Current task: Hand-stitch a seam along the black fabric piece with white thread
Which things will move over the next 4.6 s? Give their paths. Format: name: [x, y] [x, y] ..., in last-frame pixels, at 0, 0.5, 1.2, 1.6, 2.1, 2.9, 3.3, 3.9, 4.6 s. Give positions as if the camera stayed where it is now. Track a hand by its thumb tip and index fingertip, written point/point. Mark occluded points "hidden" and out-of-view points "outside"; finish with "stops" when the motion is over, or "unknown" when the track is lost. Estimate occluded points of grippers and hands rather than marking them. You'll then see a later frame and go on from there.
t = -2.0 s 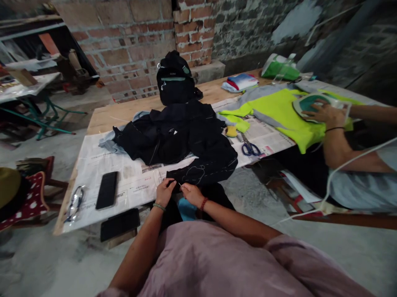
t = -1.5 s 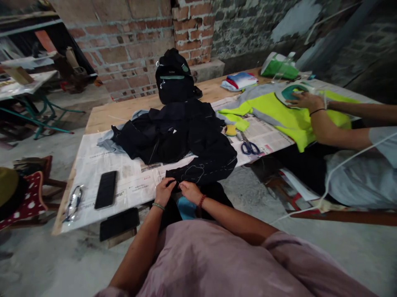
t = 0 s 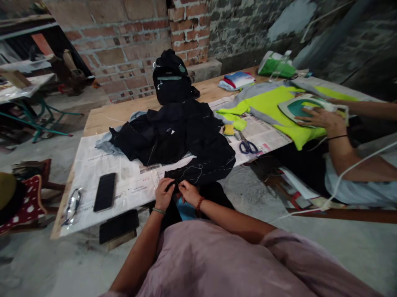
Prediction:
sewing needle with white thread: [177, 184] [178, 184] [177, 184] [178, 184] [178, 184] [177, 183] [178, 184] [184, 164] [173, 178]
right hand: [179, 187]/[178, 188] [179, 186]/[178, 188] [179, 187]/[178, 189] [179, 185]/[178, 187] [180, 186]/[178, 188] [180, 187]/[178, 187] [180, 187]/[179, 190] [187, 168]/[183, 167] [175, 179]/[173, 181]

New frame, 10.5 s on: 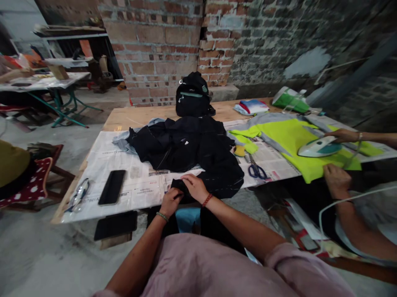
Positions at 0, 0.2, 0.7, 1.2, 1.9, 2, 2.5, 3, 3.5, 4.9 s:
sewing needle with white thread: [182, 179] [191, 172] [211, 147] [231, 129] [202, 176] [202, 176] [214, 162] [272, 95] [225, 135] [181, 183]
left hand: [182, 195]/[184, 194] [183, 195]/[184, 194] [183, 195]/[184, 194] [183, 195]/[184, 194] [180, 192]/[181, 191] [180, 192]/[181, 191] [180, 193]/[178, 184] [181, 193]/[180, 189] stops
right hand: [184, 180]/[180, 180] [194, 177]/[189, 177] [216, 150]/[209, 150] [233, 131]/[227, 130] [203, 174]/[201, 174] [205, 174]/[202, 173] [218, 157]/[216, 157] [274, 90]/[271, 90] [226, 135]/[221, 135] [184, 187]/[180, 185]

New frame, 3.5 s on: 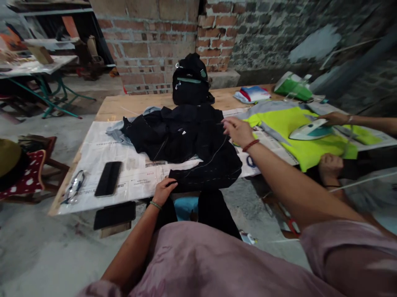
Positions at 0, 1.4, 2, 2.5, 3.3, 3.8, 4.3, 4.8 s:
sewing needle with white thread: [224, 124] [178, 174] [180, 175] [179, 176] [179, 176] [180, 176] [179, 176] [193, 160]
right hand: [225, 124]/[220, 124] [181, 177]/[178, 175] [180, 175]/[181, 178] [180, 175]/[181, 180] [179, 175]/[181, 179] [180, 174]/[182, 179] [179, 174]/[184, 180] [194, 164]/[191, 161]

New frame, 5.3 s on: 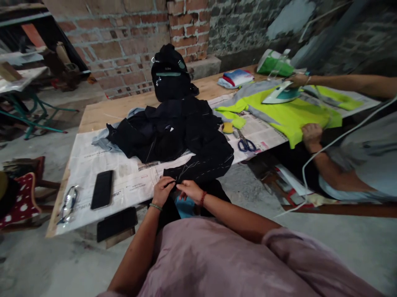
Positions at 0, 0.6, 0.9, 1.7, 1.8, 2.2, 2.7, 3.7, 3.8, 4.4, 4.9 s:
sewing needle with white thread: [176, 185] [175, 187] [175, 191] [175, 186] [172, 182] [156, 166] [146, 153] [177, 188] stops
left hand: [174, 182]/[176, 181] [174, 183]/[176, 181] [171, 182]/[175, 185] [176, 182]/[173, 172] [173, 179]/[169, 170] [154, 163]/[151, 159] [142, 148]/[139, 145] [175, 190]/[176, 188] [174, 189]/[176, 188] [172, 185]/[172, 183] [173, 186]/[173, 184]
right hand: [175, 186]/[178, 189] [174, 186]/[179, 188] [175, 191]/[179, 191] [180, 191]/[180, 194] [181, 192]/[181, 195] [182, 193]/[182, 195] [182, 192]/[182, 194] [180, 189]/[179, 191] stops

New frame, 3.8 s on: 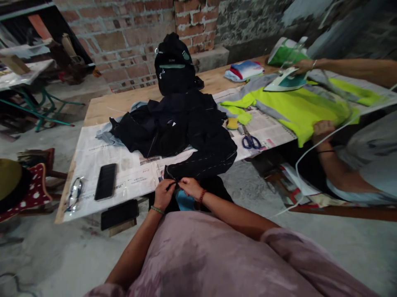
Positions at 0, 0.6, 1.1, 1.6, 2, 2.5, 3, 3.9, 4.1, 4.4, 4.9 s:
sewing needle with white thread: [177, 182] [176, 183] [176, 184] [176, 184] [175, 185] [177, 189] [187, 172] [159, 189] [168, 173] [186, 147] [229, 114]
right hand: [179, 184]/[180, 188] [178, 185]/[182, 188] [178, 186]/[182, 190] [177, 183]/[182, 187] [176, 185]/[181, 189] [179, 191]/[182, 195] [188, 171]/[188, 173] [159, 190]/[160, 190] [171, 173]/[170, 175] [192, 145]/[190, 146] [235, 100]/[230, 106]

